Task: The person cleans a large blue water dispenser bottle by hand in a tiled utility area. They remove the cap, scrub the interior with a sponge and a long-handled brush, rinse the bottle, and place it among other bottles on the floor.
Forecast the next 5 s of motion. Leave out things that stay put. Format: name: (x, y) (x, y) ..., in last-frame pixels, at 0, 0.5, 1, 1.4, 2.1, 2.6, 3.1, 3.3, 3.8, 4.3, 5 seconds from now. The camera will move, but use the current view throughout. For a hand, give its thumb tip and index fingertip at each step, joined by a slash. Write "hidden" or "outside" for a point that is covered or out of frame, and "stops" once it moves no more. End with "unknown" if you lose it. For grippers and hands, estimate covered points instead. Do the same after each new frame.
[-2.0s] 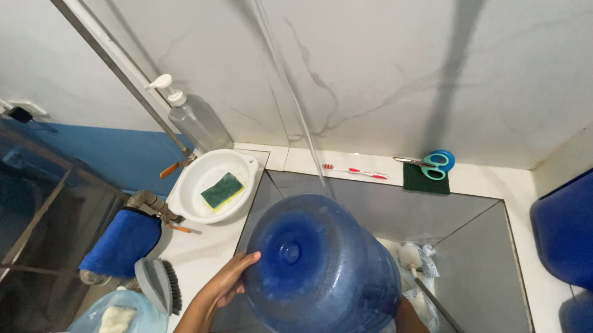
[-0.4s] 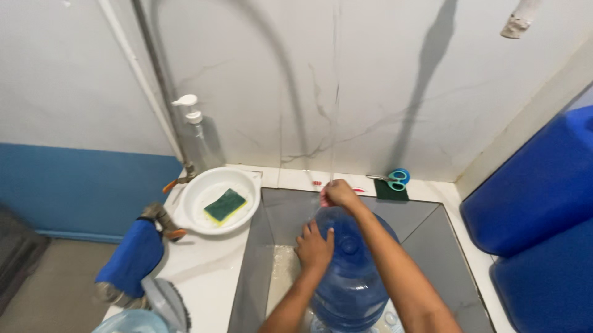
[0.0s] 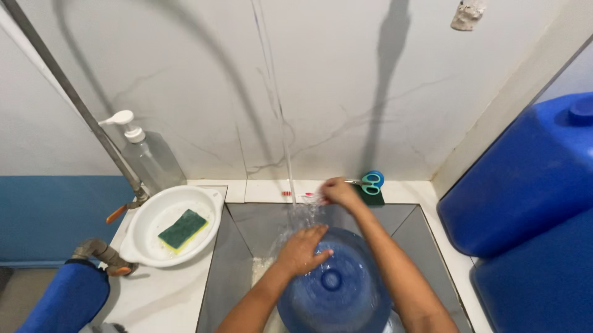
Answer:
large translucent blue water bottle: (334, 282) (351, 275) (353, 271) (356, 273) (362, 299) (366, 297) (360, 296) (353, 289) (359, 290) (330, 304) (320, 272)
blue bottle cap: (374, 178) (337, 177) (314, 179) (313, 182) (343, 204) stops
scissors with mint-green handles: (367, 184) (341, 182) (326, 185) (327, 190) (332, 201) stops
dark green scouring pad: (371, 196) (371, 196) (371, 196) (371, 196) (382, 203) (367, 233) (390, 250) (390, 296) (372, 291) (381, 189) (365, 182)
left hand: (329, 249)/(323, 224) (342, 259)/(331, 232) (344, 258)/(332, 232) (350, 259)/(337, 232) (341, 266)/(327, 244) (357, 269)/(340, 246) (345, 257)/(336, 234) (344, 247)/(337, 227) (348, 251)/(343, 231) (294, 288)/(283, 267) (274, 253)/(254, 252)
right hand: (326, 190)/(323, 193) (343, 187)/(347, 179) (326, 192)/(323, 172) (324, 194)/(317, 178) (383, 204)/(378, 192) (364, 243)/(370, 228) (380, 263)/(386, 248) (374, 296)/(391, 275) (367, 303)/(368, 286) (371, 193)/(371, 182) (297, 203)/(294, 211)

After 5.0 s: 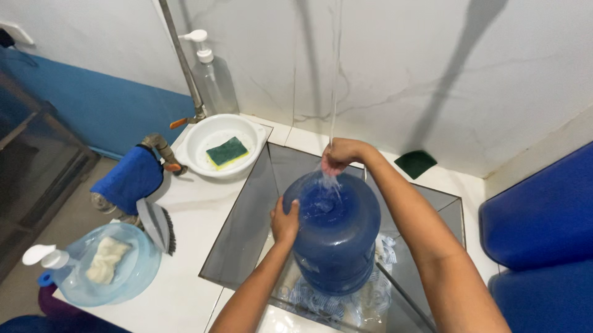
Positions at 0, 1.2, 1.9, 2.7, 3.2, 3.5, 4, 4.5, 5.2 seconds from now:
large translucent blue water bottle: (334, 231) (362, 248) (380, 249) (383, 253) (326, 242) (315, 240) (328, 224) (345, 237) (355, 254)
red and white toothbrush: hidden hidden hidden (310, 165) (305, 139) stops
left hand: (295, 201)/(278, 196) (321, 200)/(321, 202) (327, 220)/(325, 220) (290, 163)/(294, 161) (313, 199)/(303, 190) (323, 197)/(303, 177) (337, 185)/(323, 173) (345, 208)/(329, 179) (207, 120)/(193, 122)
right hand: (330, 161)/(325, 168) (361, 220)/(376, 199) (380, 261)/(399, 235) (385, 256)/(405, 234) (315, 196)/(320, 194) (323, 165)/(318, 169) (324, 153)/(320, 161) (331, 178)/(334, 180) (365, 242)/(381, 220)

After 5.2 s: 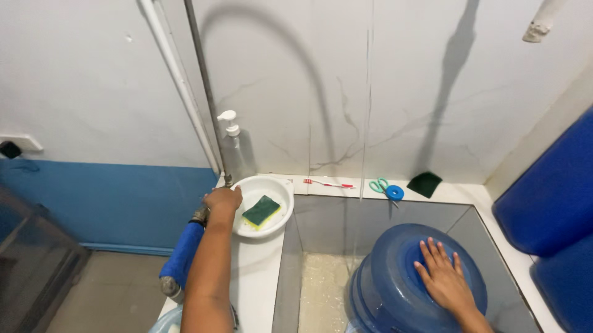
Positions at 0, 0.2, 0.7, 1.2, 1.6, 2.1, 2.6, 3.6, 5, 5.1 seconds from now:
large translucent blue water bottle: (412, 282) (420, 288) (407, 284) (402, 291) (442, 210) (399, 196) (257, 177) (196, 206) outside hidden
blue bottle cap: (394, 192) (394, 192) (394, 192) (394, 192) (393, 193) (391, 194) (390, 195) (340, 196) (410, 251) (388, 265)
orange tap lever: (214, 191) (224, 201) (214, 198) stops
orange valve lever: (211, 243) (211, 243) (213, 243) (234, 239) stops
left hand: (236, 187)/(222, 192) (244, 191)/(227, 192) (241, 232)/(227, 231) (346, 257)/(338, 258) (339, 172)/(358, 169) (306, 240)/(327, 239) (305, 225)/(322, 219) (288, 241)/(300, 236) (173, 242)/(122, 219) outside
right hand: (418, 268)/(425, 244) (424, 271)/(431, 247) (411, 262)/(420, 240) (433, 268)/(449, 259) (584, 183)/(529, 187) (430, 236)/(396, 231) (383, 201)/(389, 185) (339, 194)/(336, 187) (394, 246)/(390, 245) (384, 253)/(380, 252)

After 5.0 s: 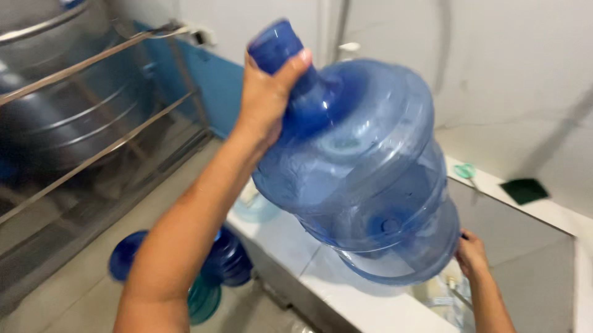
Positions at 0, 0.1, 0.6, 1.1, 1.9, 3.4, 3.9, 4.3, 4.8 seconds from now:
large translucent blue water bottle: (357, 166) (269, 182) outside outside (91, 309) hidden hidden hidden hidden
blue bottle cap: (462, 237) (432, 235) (271, 223) (167, 232) (205, 181) (422, 158) (428, 157) (431, 153) (416, 189)
red and white toothbrush: (422, 148) (422, 148) (422, 148) (422, 148) (422, 148) (422, 148) (422, 148) (422, 148) (410, 158)
left hand: (307, 55)/(282, 43) (213, 33)/(207, 32) (41, 263)/(3, 252) outside (108, 227)/(99, 222) (420, 156)/(425, 159) (427, 162)/(432, 160) (423, 158)/(432, 160) (412, 182)/(418, 183)
right hand: (448, 227)/(444, 226) (434, 226)/(431, 224) (276, 218)/(281, 216) (177, 237)/(182, 231) (216, 189)/(221, 176) (424, 158)/(426, 163) (435, 163)/(441, 156) (427, 164)/(425, 150) (421, 164)/(423, 155)

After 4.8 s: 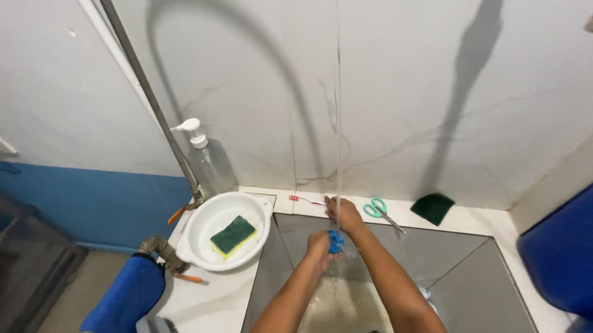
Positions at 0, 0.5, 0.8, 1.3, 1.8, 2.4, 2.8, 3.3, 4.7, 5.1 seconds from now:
blue bottle cap: (335, 242) (303, 239) (307, 232) (315, 238) (314, 238) (319, 233) (340, 224) (341, 234) outside outside
red and white toothbrush: (316, 203) (330, 240) (324, 264) (327, 256) (342, 243) (348, 250) (359, 239) (346, 237) hidden hidden
left hand: (329, 231)/(335, 228) (294, 226)/(305, 226) (296, 222)/(308, 220) (308, 231)/(318, 225) (308, 218)/(319, 230) (307, 214)/(323, 220) (326, 204)/(338, 211) (330, 214)/(338, 218) outside unknown
right hand: (329, 206)/(327, 194) (346, 250)/(335, 235) (347, 275)/(334, 253) (334, 275)/(326, 269) (365, 265)/(343, 241) (372, 268)/(351, 245) (372, 252)/(363, 235) (360, 254)/(352, 235) outside outside

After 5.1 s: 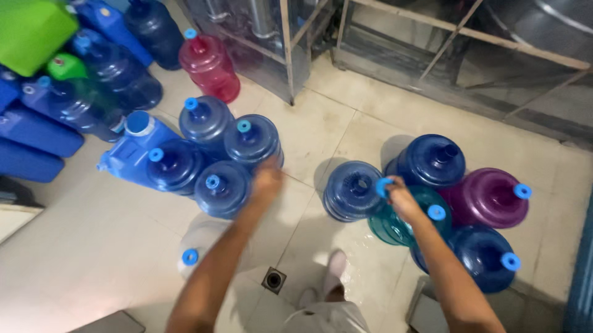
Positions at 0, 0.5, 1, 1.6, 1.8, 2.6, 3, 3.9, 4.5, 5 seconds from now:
large translucent blue water bottle: (353, 191) (353, 191) (353, 191) (353, 191) (353, 191) (353, 191) (353, 191) (353, 191) (353, 191) (344, 159)
blue bottle cap: (384, 188) (258, 244) (258, 244) (218, 232) (264, 242) (567, 307) outside outside (355, 166) (356, 148)
left hand: (289, 172)/(282, 157) (229, 211)/(229, 210) (200, 228)/(199, 226) (243, 244)/(236, 239) (220, 248)/(215, 247) (450, 214)/(458, 214) outside (393, 177)/(399, 175) (221, 161)/(225, 161) (249, 151)/(252, 150)
right hand: (388, 187)/(386, 180) (352, 192)/(352, 186) (327, 167)/(327, 162) (297, 164)/(294, 161) (301, 174)/(299, 172) (553, 312)/(572, 308) outside (561, 320)/outside (349, 175)/(360, 164) (350, 164)/(359, 155)

